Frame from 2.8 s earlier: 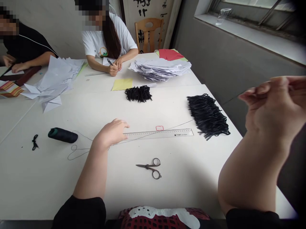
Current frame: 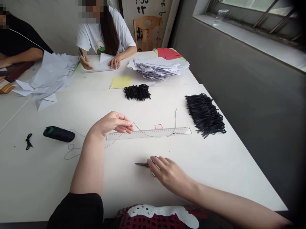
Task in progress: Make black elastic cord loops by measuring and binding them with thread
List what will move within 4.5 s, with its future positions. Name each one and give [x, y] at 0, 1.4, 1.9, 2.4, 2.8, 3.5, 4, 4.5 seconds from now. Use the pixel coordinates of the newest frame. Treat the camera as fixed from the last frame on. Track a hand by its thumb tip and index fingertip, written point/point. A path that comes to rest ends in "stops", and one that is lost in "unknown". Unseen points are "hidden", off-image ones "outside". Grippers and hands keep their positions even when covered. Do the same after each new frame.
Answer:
small metal scissors: [146, 165] [150, 151] [147, 149] [147, 148] [152, 149] [150, 154] stops
length of black thread: [155, 136] [160, 138] [160, 137] [160, 137] [160, 137] [153, 126] [153, 115] [154, 116]
left hand: [135, 124]/[132, 128] [143, 130]/[142, 134] [143, 130]/[142, 134] [143, 129]/[141, 133] [143, 122]/[142, 126] [148, 112]/[151, 113] [153, 113]/[157, 115] [155, 115]/[158, 116]
right hand: [155, 167]/[148, 161] [141, 161]/[161, 159] [139, 157]/[156, 157] [139, 156]/[155, 157] [151, 158]/[155, 156] [157, 129]/[153, 129] [154, 122]/[151, 124] [154, 123]/[153, 126]

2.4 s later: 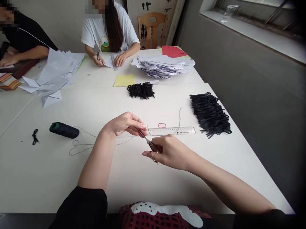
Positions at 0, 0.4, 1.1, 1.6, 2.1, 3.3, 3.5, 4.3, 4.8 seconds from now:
small metal scissors: [152, 146] [156, 147] [154, 152] stops
length of black thread: [165, 135] [166, 135] [161, 124] [161, 113] [162, 113] [215, 148] [223, 152] [226, 146] [226, 146]
long black thread strand: [79, 148] [79, 148] [79, 148] [79, 148] [79, 148] [79, 148] [79, 148] [132, 140] [143, 113]
left hand: [148, 127]/[146, 131] [148, 120]/[147, 124] [155, 109]/[157, 111] [160, 111]/[163, 112] [162, 112]/[165, 114] [69, 102]/[61, 94] [83, 101]/[78, 86] [142, 120]/[150, 113] [146, 115]/[143, 117]
right hand: [143, 153]/[160, 155] [155, 156]/[159, 154] [163, 127]/[159, 127] [160, 119]/[157, 122] [160, 121]/[159, 123] unknown

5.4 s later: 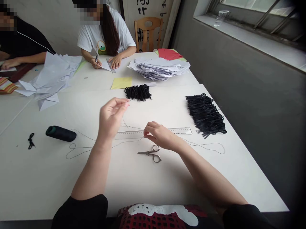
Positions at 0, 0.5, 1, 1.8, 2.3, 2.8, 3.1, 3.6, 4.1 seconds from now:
long black thread strand: [124, 121] [162, 122] [158, 115] [157, 116] [157, 117] [158, 117] [158, 116] [157, 119] [158, 120]
left hand: [130, 104]/[130, 106] [162, 121]/[161, 126] [156, 117]/[157, 119] [156, 118]/[157, 122] [158, 118]/[158, 122] [158, 119]/[158, 123] [158, 118]/[158, 122] [160, 119]/[159, 124] [161, 121]/[159, 126]
right hand: [146, 135]/[146, 137] [166, 120]/[165, 122] [163, 112]/[161, 115] [157, 116]/[155, 119] [156, 116]/[156, 120] [156, 116]/[156, 120] [158, 114]/[155, 114] [156, 116]/[155, 119] [157, 116]/[159, 122]

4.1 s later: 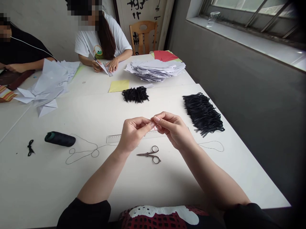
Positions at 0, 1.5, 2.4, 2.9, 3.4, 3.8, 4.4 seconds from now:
long black thread strand: [153, 122] [157, 131] [149, 128] [151, 128] [152, 128] [150, 131] [148, 132]
left hand: [157, 122]/[156, 127] [153, 131]/[151, 134] [150, 125]/[148, 129] [152, 124]/[153, 132] [154, 127]/[151, 132] [149, 124]/[147, 128] [148, 122]/[146, 127]
right hand: [152, 118]/[156, 123] [244, 85]/[245, 92] [148, 127]/[146, 129] [154, 127]/[152, 130] [156, 124]/[155, 127] [156, 156]/[151, 153] [155, 159]/[157, 156]

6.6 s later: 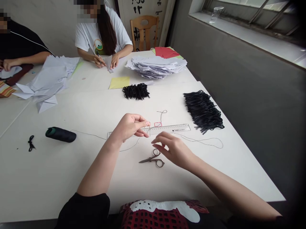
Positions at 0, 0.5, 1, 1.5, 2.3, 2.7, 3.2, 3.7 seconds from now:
long black thread strand: [151, 128] [150, 126] [149, 128] [146, 137] [153, 126] [153, 127] [158, 115] [154, 113]
left hand: [153, 122]/[149, 127] [154, 123]/[148, 128] [154, 123]/[150, 128] [150, 114]/[148, 122] [152, 117]/[153, 118] [147, 109]/[148, 114] [157, 115]/[160, 117] [155, 112]/[157, 115]
right hand: [155, 145]/[152, 145] [150, 130]/[145, 133] [150, 129]/[145, 132] [143, 133]/[143, 135] [156, 113]/[158, 117] [152, 120]/[154, 120] [159, 109]/[159, 113] [160, 108]/[153, 107]

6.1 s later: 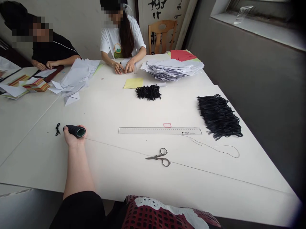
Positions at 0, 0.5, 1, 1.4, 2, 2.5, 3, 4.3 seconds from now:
black thread spool: [75, 131] [82, 124] [86, 122] stops
long black thread strand: hidden hidden hidden [160, 123] [170, 115] [177, 117] [168, 122] [163, 127]
left hand: [63, 123]/[73, 126] [87, 119]/[79, 123] [79, 121]/[60, 121] [150, 107]/[153, 103] [165, 122]/[163, 126] [158, 128]/[153, 133] [128, 121]/[129, 115] unknown

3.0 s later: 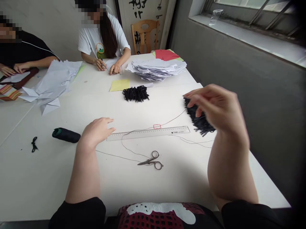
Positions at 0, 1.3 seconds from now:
long black thread strand: [155, 127] [150, 133]
right hand: [192, 95]/[193, 98] [153, 115]/[156, 118]

